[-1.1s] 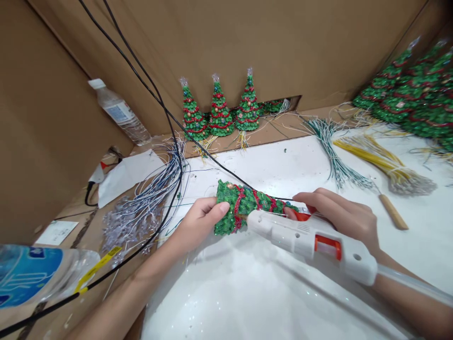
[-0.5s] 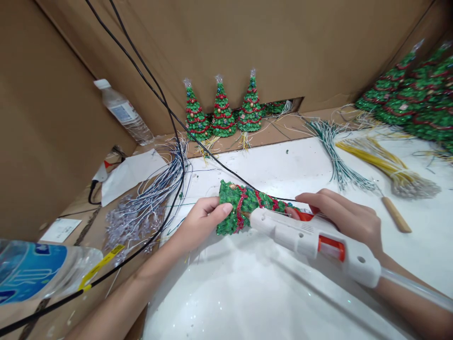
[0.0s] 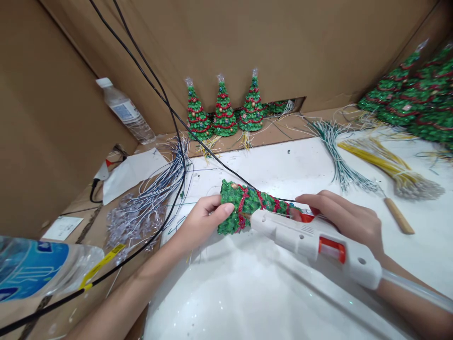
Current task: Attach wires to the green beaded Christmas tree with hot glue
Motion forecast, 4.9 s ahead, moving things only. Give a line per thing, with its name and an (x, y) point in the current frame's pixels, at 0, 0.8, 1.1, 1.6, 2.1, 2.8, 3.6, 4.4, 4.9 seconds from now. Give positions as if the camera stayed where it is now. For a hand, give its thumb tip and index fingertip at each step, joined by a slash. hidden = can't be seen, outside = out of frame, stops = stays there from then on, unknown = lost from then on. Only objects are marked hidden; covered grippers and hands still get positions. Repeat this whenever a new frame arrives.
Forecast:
white hot glue gun: (316, 242) (315, 235) (316, 235) (317, 237) (318, 238) (320, 239) (326, 229) (308, 184) (294, 181)
right hand: (307, 211)/(299, 209) (308, 215)/(298, 211) (309, 216)/(298, 211) (310, 215)/(297, 211) (304, 213)/(300, 210) (301, 213)/(300, 210) (313, 211)/(306, 203) (321, 186)/(312, 170) (318, 180)/(299, 169)

